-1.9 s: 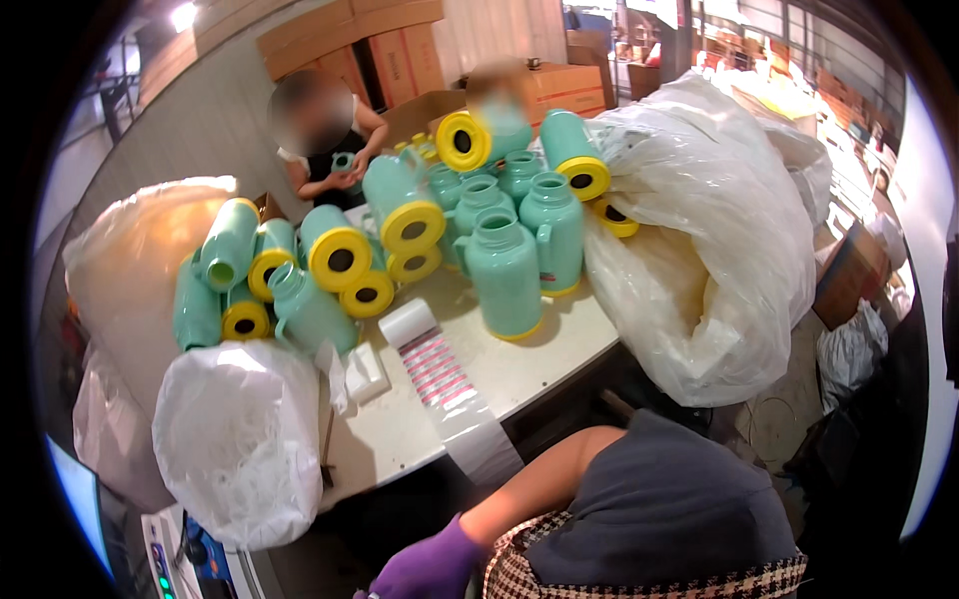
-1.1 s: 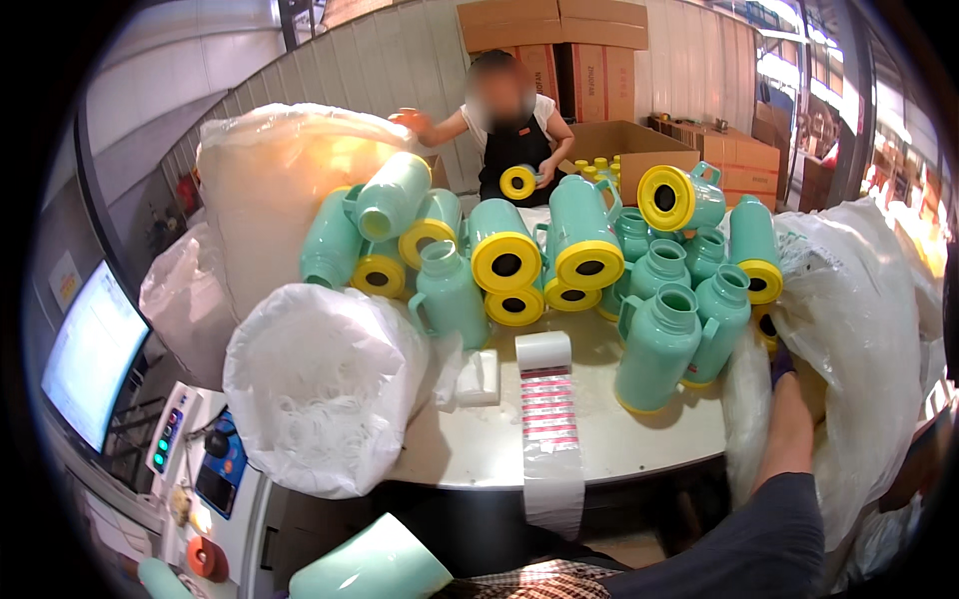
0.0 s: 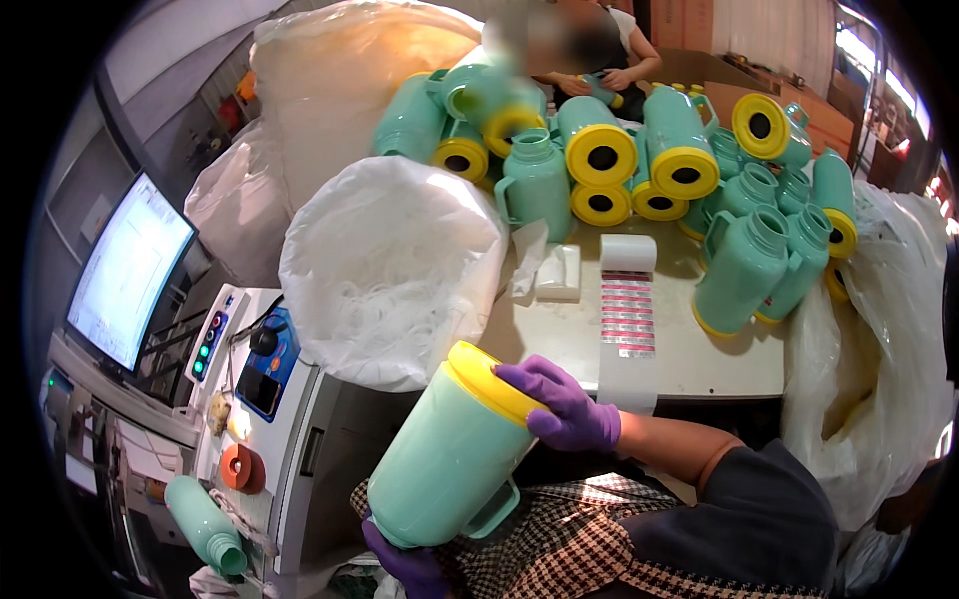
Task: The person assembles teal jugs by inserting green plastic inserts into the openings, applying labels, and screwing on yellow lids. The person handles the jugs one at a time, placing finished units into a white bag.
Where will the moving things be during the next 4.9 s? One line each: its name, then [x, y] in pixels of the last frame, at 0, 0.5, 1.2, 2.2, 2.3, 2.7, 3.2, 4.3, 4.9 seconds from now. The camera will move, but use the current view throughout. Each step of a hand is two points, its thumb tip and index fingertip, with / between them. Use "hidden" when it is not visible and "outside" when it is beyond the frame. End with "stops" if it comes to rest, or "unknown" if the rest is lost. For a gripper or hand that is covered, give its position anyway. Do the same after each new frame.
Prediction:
teal jug: [447, 457] [467, 490] [628, 60] [611, 82] [611, 82] hidden hidden hidden hidden
yellow round lid: [498, 382] [523, 446] [629, 117] [633, 105] [633, 105] hidden hidden hidden hidden
teal jug: hidden hidden hidden hidden hidden outside outside [383, 579] [379, 598]
left hand: [418, 521]/[378, 502] [379, 544]/[373, 517] [441, 491]/[441, 473] [402, 507]/[403, 488] [391, 520]/[391, 502] outside outside [459, 560]/[431, 546] [466, 570]/[438, 539]
right hand: [528, 418]/[500, 362] [568, 445]/[525, 405] [673, 98]/[639, 99] [493, 497]/[497, 503] [493, 500]/[496, 506] [553, 429]/[549, 444] [531, 480]/[531, 476] [500, 564]/[467, 566] [481, 570]/[468, 554]

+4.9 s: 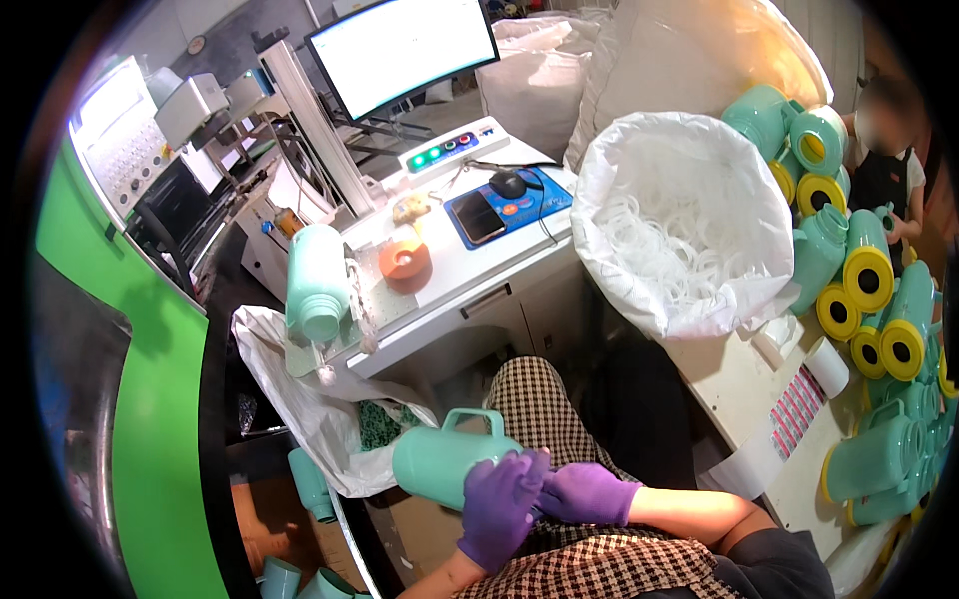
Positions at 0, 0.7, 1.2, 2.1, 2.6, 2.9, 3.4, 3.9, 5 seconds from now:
teal jug: [453, 464] [440, 500] [445, 490] [474, 463] [458, 449] [434, 447] [439, 453] [521, 427] [545, 441]
white translucent ring: hidden hidden hidden hidden [543, 391] [474, 467] hidden hidden hidden
left hand: [528, 492]/[544, 450] [486, 512]/[460, 512] [472, 510]/[444, 511] [489, 486]/[466, 490] [486, 474]/[415, 432] [501, 471]/[467, 439] [504, 473]/[474, 440] [502, 527]/[506, 509] [519, 509]/[567, 521]
right hand: [533, 501]/[533, 480] [638, 447]/[628, 413] [509, 423]/[492, 402] [684, 245]/[691, 236] [561, 410]/[553, 394] [487, 486]/[482, 478] [505, 506]/[493, 493] [658, 468]/[657, 460] [569, 395]/[574, 395]

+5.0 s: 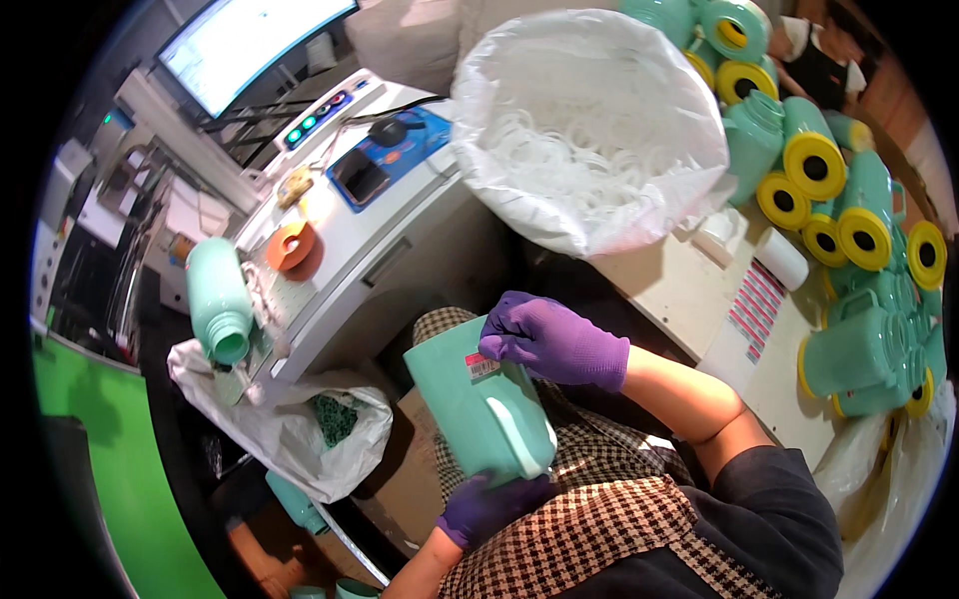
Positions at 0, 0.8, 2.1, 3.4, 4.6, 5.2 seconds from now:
teal jug: [219, 297] [219, 297] [457, 388] [557, 377] [480, 336] [497, 421]
yellow round lid: hidden hidden hidden hidden [696, 378] [632, 327]
teal jug: [482, 401] [270, 542] [212, 274] stops
large clear plastic bag of yellow lids: [884, 487] [884, 487] [884, 487] hidden [898, 501] [898, 501]
left hand: [487, 470]/[540, 471] [355, 579]/[313, 596] [447, 422]/[409, 346] [487, 336]/[457, 283] [381, 380]/[368, 350] [381, 449]/[398, 433]
right hand: [491, 348]/[499, 344] [286, 350]/[261, 338] [518, 477]/[506, 438] unknown

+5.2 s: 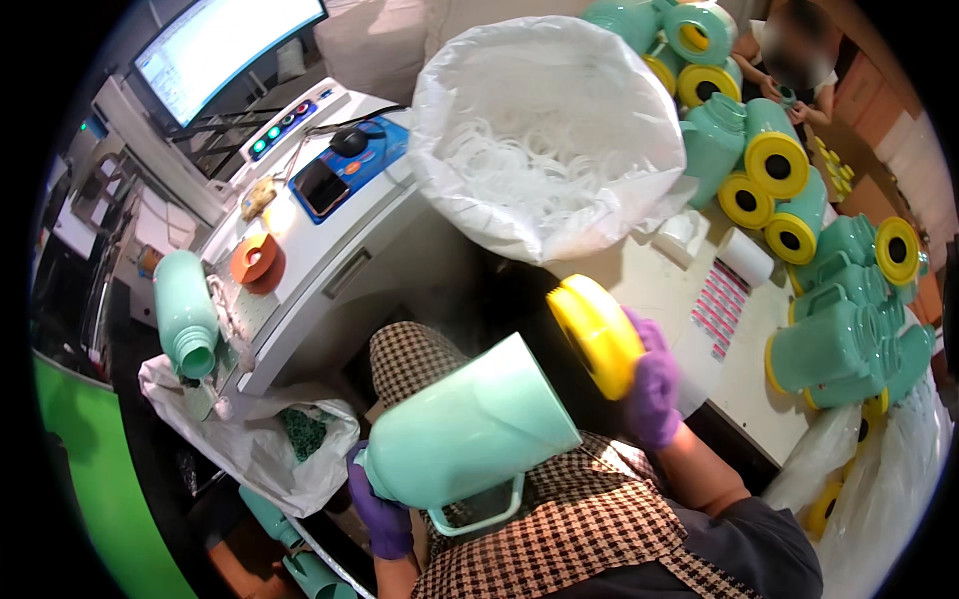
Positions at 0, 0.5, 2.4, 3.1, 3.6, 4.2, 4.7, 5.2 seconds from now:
teal jug: [468, 428] [465, 403] hidden [890, 237] stops
yellow round lid: [595, 335] [549, 344] hidden [868, 259] stops
teal jug: hidden hidden [307, 550] [356, 498] [392, 423] [359, 438] [369, 435] [388, 485]
small teal plastic sprue: hidden hidden hidden hidden [404, 427] hidden hidden [379, 424]
left hand: [356, 460]/[372, 443] [368, 454]/[365, 435] [333, 582]/[309, 594] [312, 545]/[302, 531] [426, 458]/[374, 413] [455, 440]/[431, 417] [477, 440]/[457, 412] [431, 512]/[377, 495]
right hand: [630, 362]/[613, 311] [583, 365]/[551, 319] [759, 237]/[755, 219] [415, 477]/[376, 382] [418, 490]/[391, 379] [460, 477]/[443, 455] [502, 450]/[512, 444] [374, 448]/[346, 410]

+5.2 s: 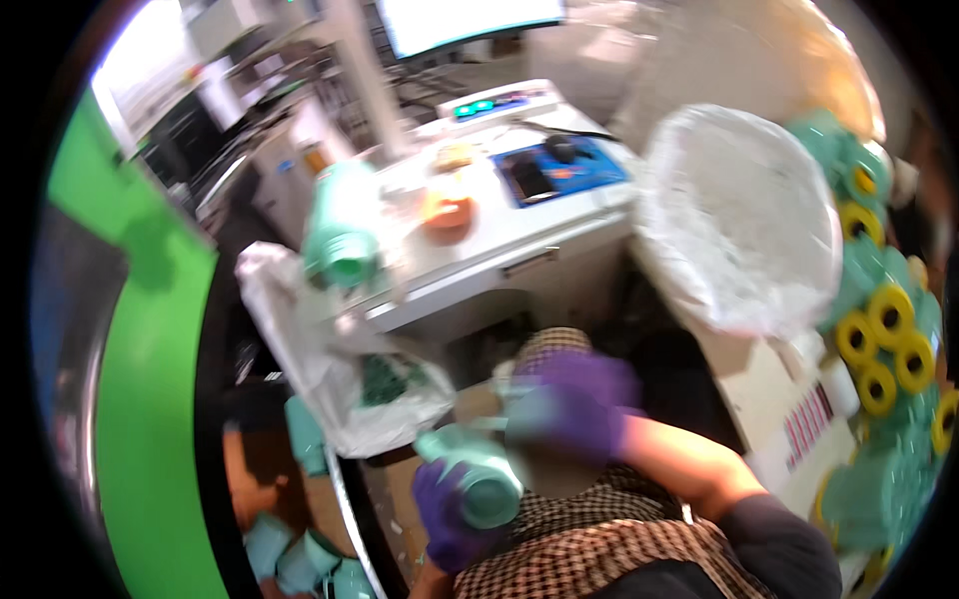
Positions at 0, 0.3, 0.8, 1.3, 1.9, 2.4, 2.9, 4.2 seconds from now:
teal jug: [477, 476] [456, 470] [469, 471] [454, 454] [464, 447] [480, 435] [471, 435] [563, 415]
white translucent ring: hidden hidden hidden hidden [536, 436] [495, 449] hidden hidden
left hand: [509, 510]/[470, 481] [480, 502]/[458, 487] [483, 484]/[463, 472] [473, 480]/[451, 475] [488, 473]/[439, 432] [525, 464]/[484, 417] [514, 448]/[497, 412] [539, 475]/[574, 489]
right hand: [502, 433]/[491, 392] [417, 369]/[407, 346] [403, 431]/[383, 384] [717, 274]/[720, 247] [553, 453]/[551, 436] [517, 480]/[500, 462] [534, 482]/[515, 467] [695, 406]/[690, 408]

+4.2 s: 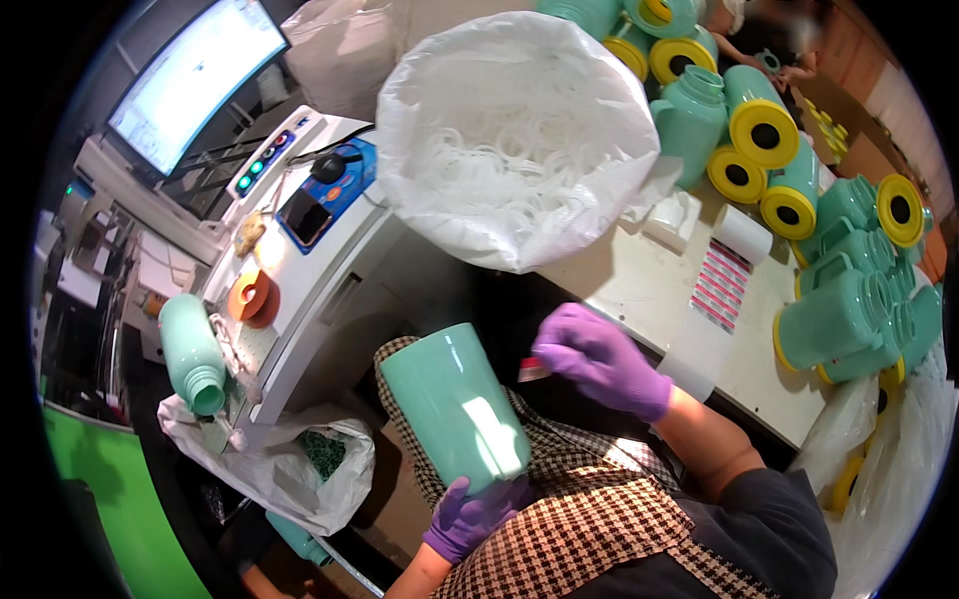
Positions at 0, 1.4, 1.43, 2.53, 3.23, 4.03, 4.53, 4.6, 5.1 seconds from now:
teal jug: [192, 352] [364, 482] [391, 478] [486, 418] [464, 416] [449, 391] [483, 396] [478, 407] [819, 124]
yellow round lid: hidden hidden hidden hidden [857, 446] [523, 331] [571, 309] [597, 339] [791, 169]
teal jug: [454, 409] [189, 435] [186, 416] hidden hidden [163, 382] stops
left hand: [459, 476]/[504, 470] [263, 481]/[230, 489] [257, 460]/[224, 465] [440, 424]/[427, 364] [381, 398]/[367, 366] [355, 436]/[372, 416] [376, 463]/[347, 429] [389, 469]/[348, 430] [451, 410]/[458, 394]
right hand: [543, 356]/[546, 356] [454, 486]/[435, 452] [479, 479]/[462, 439] [591, 433]/[581, 403] [834, 467]/[853, 452] [543, 391]/[533, 312] [598, 341]/[561, 314] [592, 338]/[565, 309] [796, 165]/[810, 156]

